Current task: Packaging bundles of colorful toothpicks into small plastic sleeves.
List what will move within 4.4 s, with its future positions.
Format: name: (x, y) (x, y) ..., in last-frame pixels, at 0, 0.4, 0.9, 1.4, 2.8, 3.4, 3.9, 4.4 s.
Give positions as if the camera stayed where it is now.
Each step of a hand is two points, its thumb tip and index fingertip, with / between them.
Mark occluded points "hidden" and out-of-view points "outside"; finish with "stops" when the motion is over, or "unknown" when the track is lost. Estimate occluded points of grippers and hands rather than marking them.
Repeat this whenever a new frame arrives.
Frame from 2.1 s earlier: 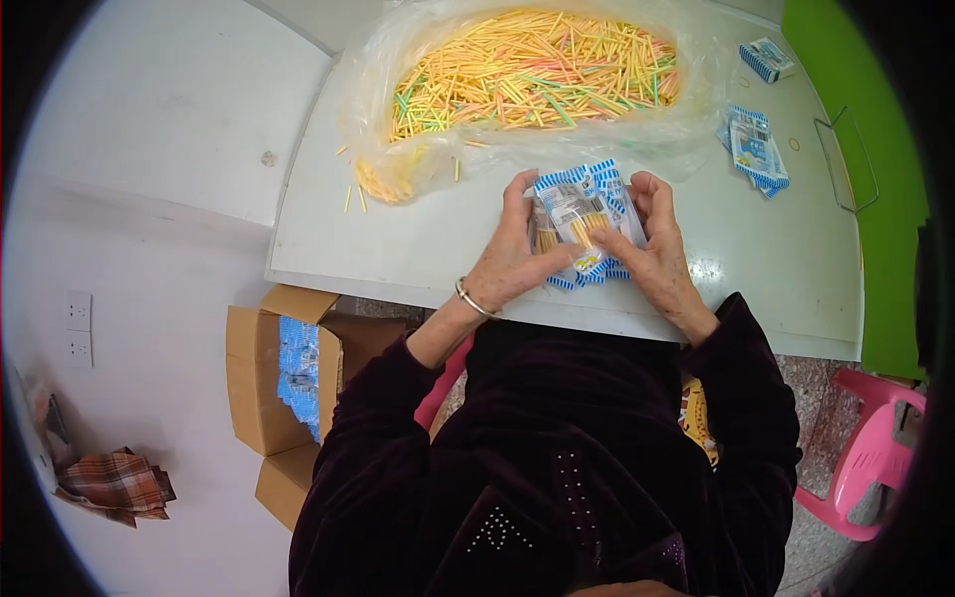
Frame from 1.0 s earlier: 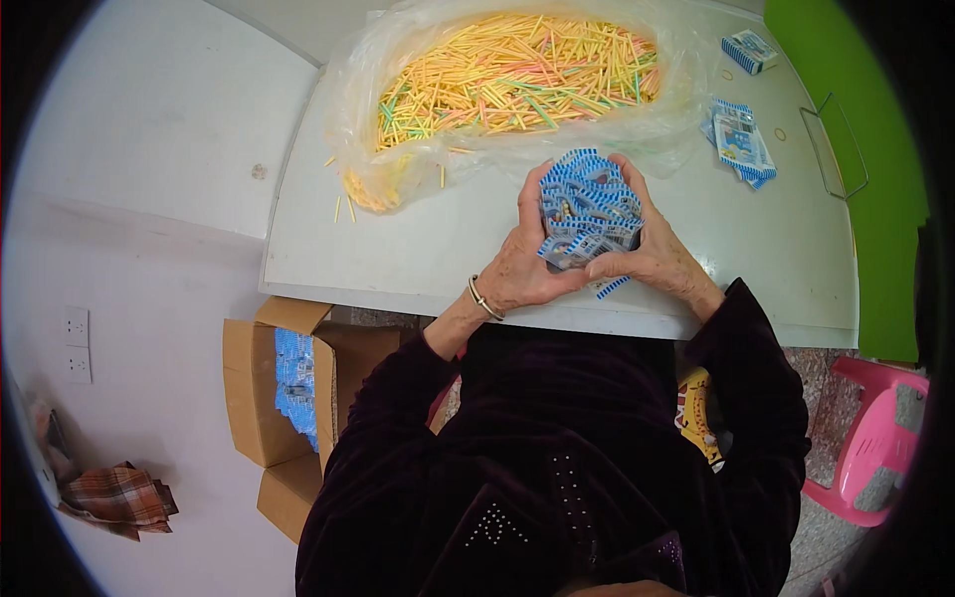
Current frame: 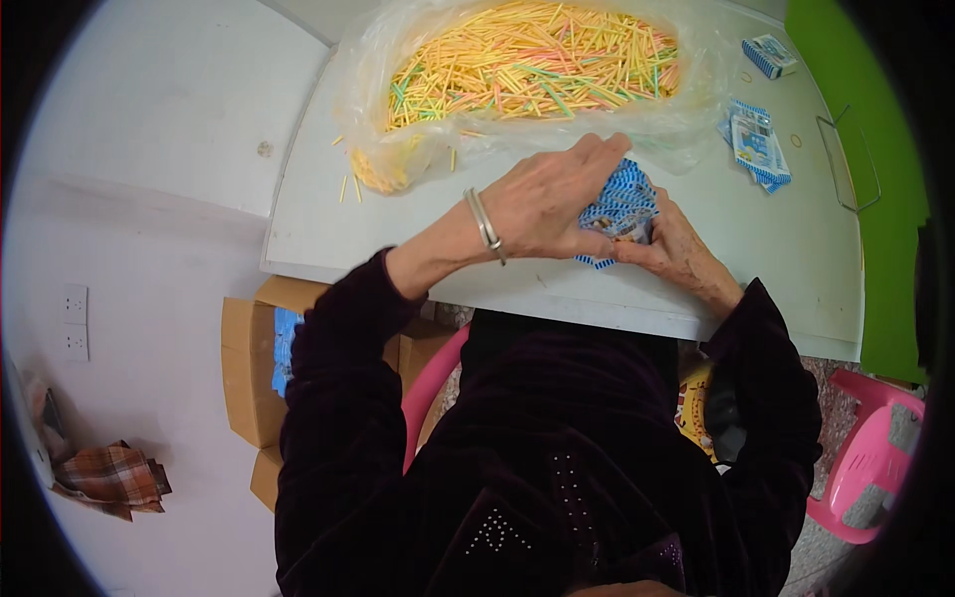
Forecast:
stack of filled blue-striped sleeves: (619, 206) (642, 213) (213, 314) (289, 422) hidden hidden hidden hidden
blue-striped plastic sleeve: (755, 142) (755, 142) hidden hidden (747, 133) (765, 135) (669, 143) (647, 162)
left hand: (607, 237)/(623, 142) (624, 246)/(650, 196) (220, 319)/(196, 288) (293, 422)/(273, 403) (252, 297)/(239, 277) (596, 198)/(622, 164) (656, 119)/(657, 116) (631, 106)/(631, 104)
right hand: (606, 255)/(614, 187) (621, 246)/(622, 174) (641, 232)/(637, 165) (656, 204)/(650, 155) (740, 130)/(759, 127) (777, 140)/(789, 141) (681, 143)/(682, 130) (662, 161)/(657, 166)

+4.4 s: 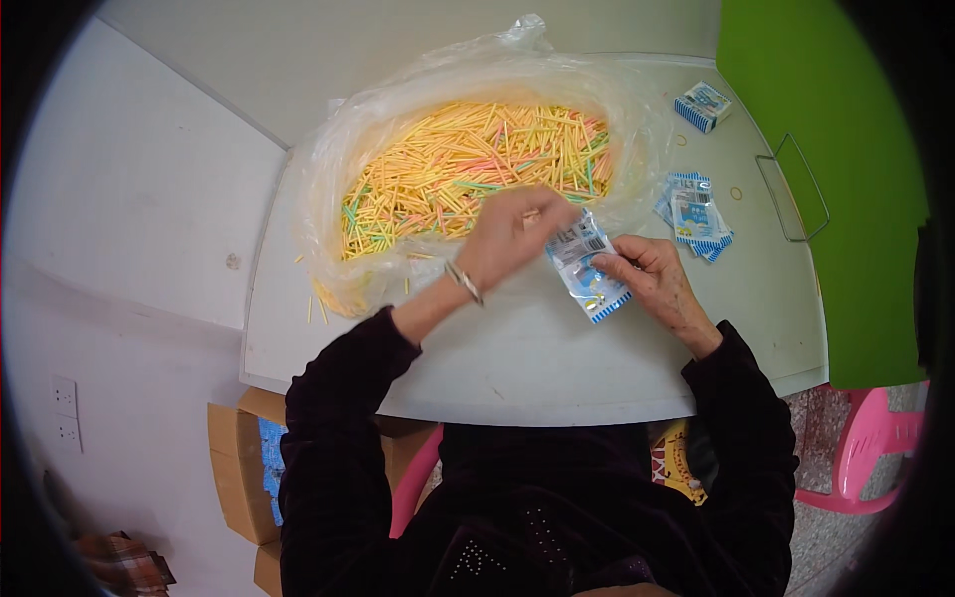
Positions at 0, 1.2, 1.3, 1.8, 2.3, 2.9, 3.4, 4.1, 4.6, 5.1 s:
blue-striped plastic sleeve: (586, 266) (610, 181) (606, 176) (553, 116) (556, 120) (568, 169) (573, 197) (578, 209) (573, 192) (573, 188)
bundle of yellow toothpicks: hidden (512, 103) (509, 99) (503, 113) (507, 119) (496, 118) (499, 107) (531, 142) (576, 192) (577, 194)
left hand: (566, 215)/(566, 210) (520, 118)/(513, 123) (517, 114)/(514, 121) (517, 102)/(520, 103) (527, 112)/(524, 115) (502, 102)/(508, 107) (486, 71)/(523, 93) (556, 143)/(575, 150) (556, 145)/(553, 133) (579, 174)/(574, 132)
right hand: (600, 265)/(596, 268) (615, 193)/(604, 199) (610, 182)/(597, 185) (551, 119)/(536, 109) (558, 123)/(544, 114) (584, 167)/(576, 166) (585, 200)/(579, 208) (586, 205)/(576, 210) (594, 185)/(576, 183) (585, 200)/(570, 193)

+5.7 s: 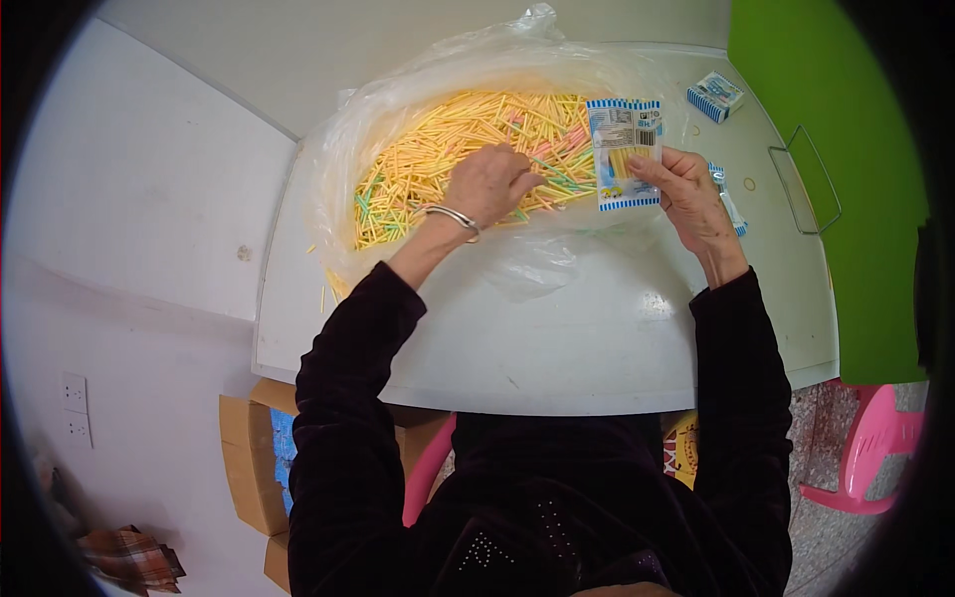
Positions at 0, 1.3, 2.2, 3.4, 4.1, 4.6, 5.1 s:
blue-striped plastic sleeve: (627, 154) (603, 202) (588, 296) (576, 304) stops
blue-striped plastic sleeve: (710, 200) (710, 200) (710, 200) (616, 230) (584, 262) (580, 281) (589, 260)
bundle of yellow toothpicks: (628, 161) (595, 209) (582, 307) stops
left hand: (541, 178)/(526, 173) (598, 169)/(601, 156) (580, 279)/(588, 240) (590, 211)/(585, 205) (549, 213)/(552, 199) (486, 147)/(491, 134) (485, 137)/(478, 131)
right hand: (635, 162)/(619, 159) (602, 199)/(587, 202) (681, 208)/(682, 210) (621, 232)/(621, 236) (597, 256)/(599, 267) (591, 270)/(599, 278) (598, 249)/(598, 263)

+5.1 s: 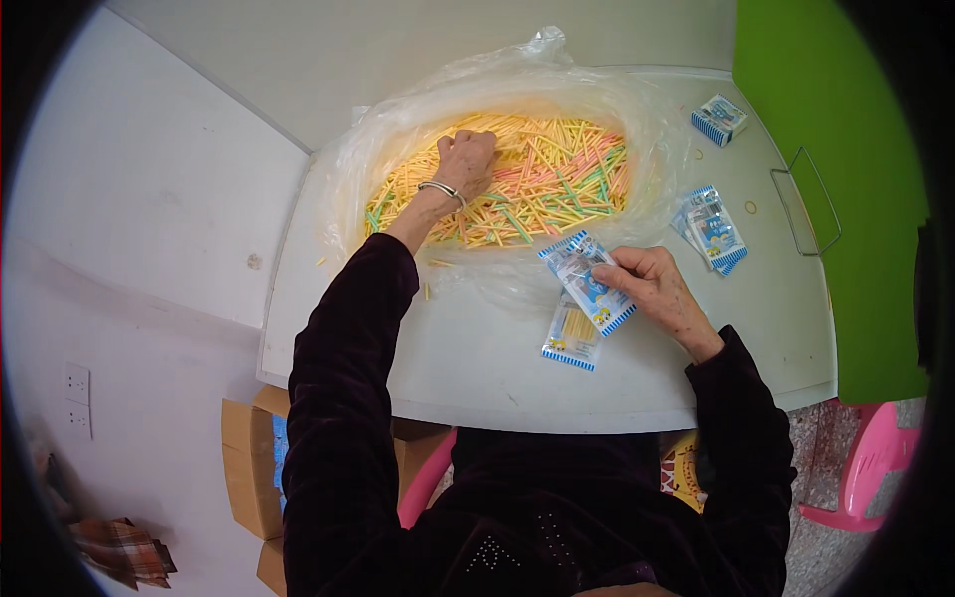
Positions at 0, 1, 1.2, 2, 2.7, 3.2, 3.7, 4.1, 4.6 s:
blue-striped plastic sleeve: (589, 282) (586, 152) (579, 151) (593, 239) (588, 237) (575, 226) (576, 328) stops
bundle of orange and yellow toothpicks: (485, 152) (548, 149) (549, 151) (550, 161) (592, 234) (575, 236) (576, 340) stops
left hand: (493, 159)/(486, 153) (561, 140)/(561, 143) (541, 131)/(547, 139) (555, 134)/(589, 159) (586, 233)/(579, 178) (580, 211)/(579, 170) (572, 293)/(572, 257) (509, 183)/(498, 154) (494, 177)/(499, 164)
right hand: (599, 272)/(599, 286) (579, 151)/(566, 145) (585, 147)/(572, 143) (599, 232)/(596, 243) (606, 225)/(589, 231) (587, 236)/(574, 227) (697, 198)/(707, 186) (715, 219)/(727, 215) (717, 216)/(729, 215)

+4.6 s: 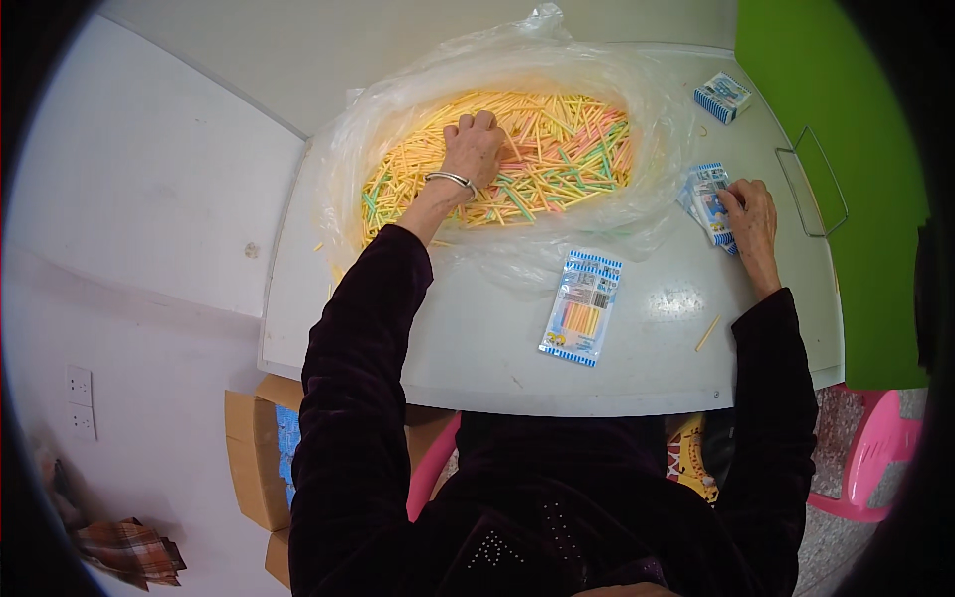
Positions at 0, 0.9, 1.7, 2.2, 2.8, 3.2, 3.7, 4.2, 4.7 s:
blue-striped plastic sleeve: (713, 203) (696, 171) (556, 190) (567, 194) (570, 194) (555, 179) (544, 147) (611, 155) (778, 171)
bundle of pink and yellow toothpicks: (504, 140) (491, 132) (498, 123) (481, 112) (515, 127) (525, 136) (550, 157) (618, 168) (775, 173)
single yellow toothpick: (706, 334) (706, 334) (706, 334) (706, 334) (706, 334) (706, 334) (706, 334) (706, 334) (726, 311)
left hand: (494, 155)/(498, 141) (503, 125)/(510, 132) (515, 127)/(527, 133) (488, 99)/(511, 105) (530, 135)/(554, 135) (534, 148)/(527, 126) (537, 151)/(534, 110) (620, 157)/(612, 118) (710, 326)/(716, 304)
right hand: (723, 194)/(734, 194) (705, 154)/(700, 159) (565, 171)/(567, 176) (575, 177)/(574, 193) (578, 179)/(567, 180) (569, 159)/(557, 157) (562, 139)/(547, 132) (609, 181)/(598, 182) (768, 185)/(752, 179)

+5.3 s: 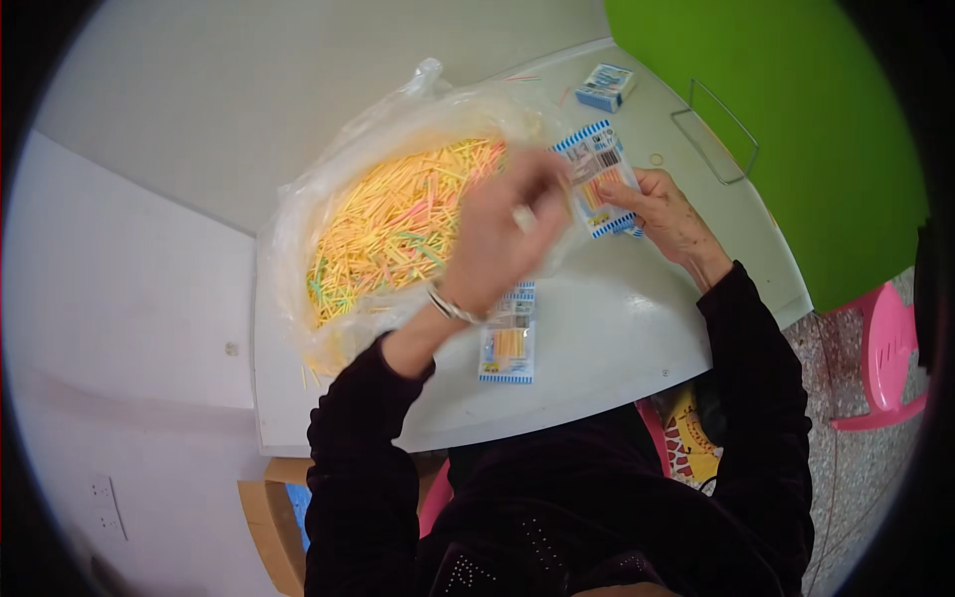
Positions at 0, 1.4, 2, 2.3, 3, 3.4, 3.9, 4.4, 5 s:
blue-striped plastic sleeve: (600, 179) (545, 244) (515, 328) stops
blue-striped plastic sleeve: (622, 190) (622, 190) (622, 189) (631, 185) (544, 243) (540, 277) (536, 259) (538, 251) (537, 208)
bundle of pink and yellow toothpicks: (603, 190) (548, 255) (514, 331) stops
left hand: (562, 210)/(568, 182) (533, 229)/(523, 194) (521, 289)/(519, 254) (526, 281)/(524, 250) (524, 240)/(527, 231) (514, 258)/(517, 250) (451, 207)/(449, 204) (431, 215)/(426, 200) (412, 176)/(414, 180)
right hand: (609, 187)/(592, 187) (548, 245)/(542, 259) (630, 187)/(650, 183) (643, 177)/(652, 178) (554, 241)/(560, 232) (543, 261)/(553, 260) (547, 246)/(572, 256) (550, 235)/(577, 251) (546, 202)/(562, 224)

